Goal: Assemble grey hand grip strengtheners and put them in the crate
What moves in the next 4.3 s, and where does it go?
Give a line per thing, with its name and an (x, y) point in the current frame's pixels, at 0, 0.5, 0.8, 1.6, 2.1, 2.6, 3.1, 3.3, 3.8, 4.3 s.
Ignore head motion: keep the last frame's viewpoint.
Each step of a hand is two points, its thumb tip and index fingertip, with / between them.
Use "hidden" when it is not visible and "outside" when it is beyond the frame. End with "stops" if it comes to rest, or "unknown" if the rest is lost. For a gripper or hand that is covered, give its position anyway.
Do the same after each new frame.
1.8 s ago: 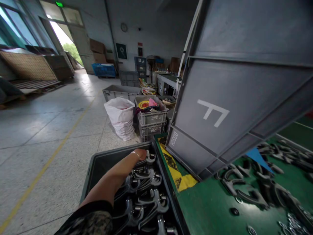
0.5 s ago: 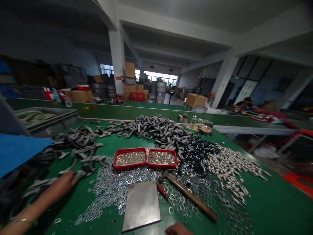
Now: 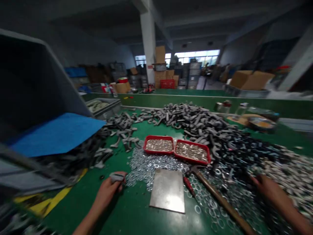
grey and black T-shaped grip handle: (116, 178) (135, 188) (137, 187) (148, 205) (150, 213) (152, 196) (161, 229) (157, 225) (162, 201) (168, 202)
silver coil spring: hidden (198, 187) (167, 196) (159, 208) (165, 203) (170, 194) (162, 207) (159, 203) (160, 188) (162, 188)
black-knobbed adjustment screw: hidden hidden (163, 210) (156, 220) (160, 215) (161, 205) (176, 212) (182, 214) (170, 198) (173, 203)
left hand: (118, 183)/(122, 178) (128, 189)/(133, 187) (130, 184)/(135, 184) (157, 205)/(157, 205) (161, 211)/(161, 210) (154, 203)/(155, 188) outside/(170, 223) (160, 208)/(161, 217) (166, 189)/(168, 192) (167, 191)/(168, 189)

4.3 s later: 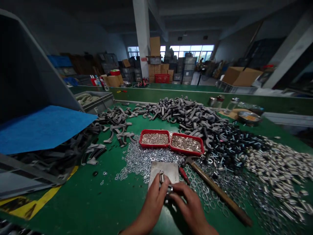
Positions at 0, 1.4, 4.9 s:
grey and black T-shaped grip handle: (167, 189) (165, 180) (155, 177)
silver coil spring: (161, 177) (158, 168) (166, 174)
black-knobbed adjustment screw: (173, 189) (176, 179) (160, 186)
left hand: (167, 180)/(168, 178) (163, 168)/(167, 174) (177, 147)/(178, 147)
right hand: (171, 194)/(170, 189) (178, 184)/(177, 181) unknown

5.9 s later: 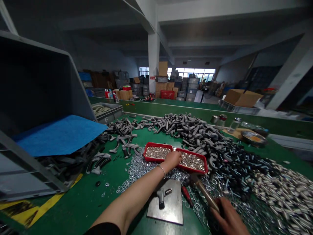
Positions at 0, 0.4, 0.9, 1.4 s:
wooden-handled claw hammer: (204, 198) (201, 202) (198, 206) (194, 204)
left hand: (183, 158)/(182, 158) (179, 202)/(176, 204) (161, 194)/(163, 195) (162, 187)/(161, 190)

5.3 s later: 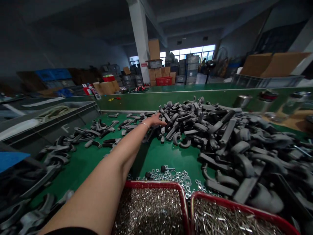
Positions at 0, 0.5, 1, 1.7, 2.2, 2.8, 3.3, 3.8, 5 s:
left hand: (166, 126)/(160, 115) (133, 158)/(143, 142) unknown

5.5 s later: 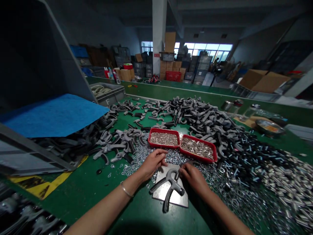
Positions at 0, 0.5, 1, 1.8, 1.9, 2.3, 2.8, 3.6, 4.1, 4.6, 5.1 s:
grey and black T-shaped grip handle: (171, 190) (169, 193) (171, 192) (175, 190) (173, 190) (164, 191) (167, 184) (165, 185) stops
grey and black hooked grip handle: (165, 180) (171, 174) (169, 174) (171, 176) (172, 178) (177, 187) (177, 187) (175, 185) stops
silver coil spring: (177, 176) (176, 177) (176, 178) hidden hidden hidden (169, 171) stops
black-knobbed adjustment screw: (182, 192) (182, 193) (182, 194) (158, 176) stops
wooden-handled claw hammer: (207, 195) (205, 191) (204, 187) (203, 190) (198, 193) (225, 187) (227, 192) (230, 201) stops
red-handled screwdriver: (193, 180) (193, 180) (193, 180) (193, 180) (193, 180) (193, 180) (197, 171) (175, 168) (189, 166) (189, 171) (189, 171)
left hand: (166, 154)/(168, 153) (170, 185)/(169, 179) (170, 178)/(170, 177) (172, 191)/(171, 171) (171, 192)/(168, 168) (171, 179)/(166, 163) (170, 190)/(169, 175) (167, 189)/(167, 175) (168, 188)/(166, 170) (157, 136)/(159, 138) (159, 137)/(160, 137)
right hand: (182, 169)/(182, 174) (179, 185)/(175, 183) (196, 178)/(200, 184) (198, 193)/(192, 186) (194, 196)/(188, 190) (216, 177)/(214, 177) (197, 177)/(198, 174) (169, 170)/(170, 172) (184, 169)/(187, 174) (172, 140)/(171, 143) (168, 139)/(170, 139)

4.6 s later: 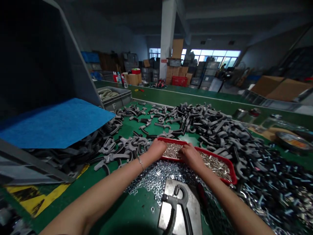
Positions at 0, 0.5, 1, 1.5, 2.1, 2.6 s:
left hand: (165, 147)/(166, 150) (167, 150)/(168, 150) (180, 201)/(179, 203) (175, 215)/(183, 206) (165, 155)/(169, 155) (170, 150)/(169, 145)
right hand: (181, 154)/(181, 156) (176, 151)/(178, 152) (189, 168)/(191, 169) (202, 209)/(200, 211) (181, 205)/(178, 207) outside/(248, 233)

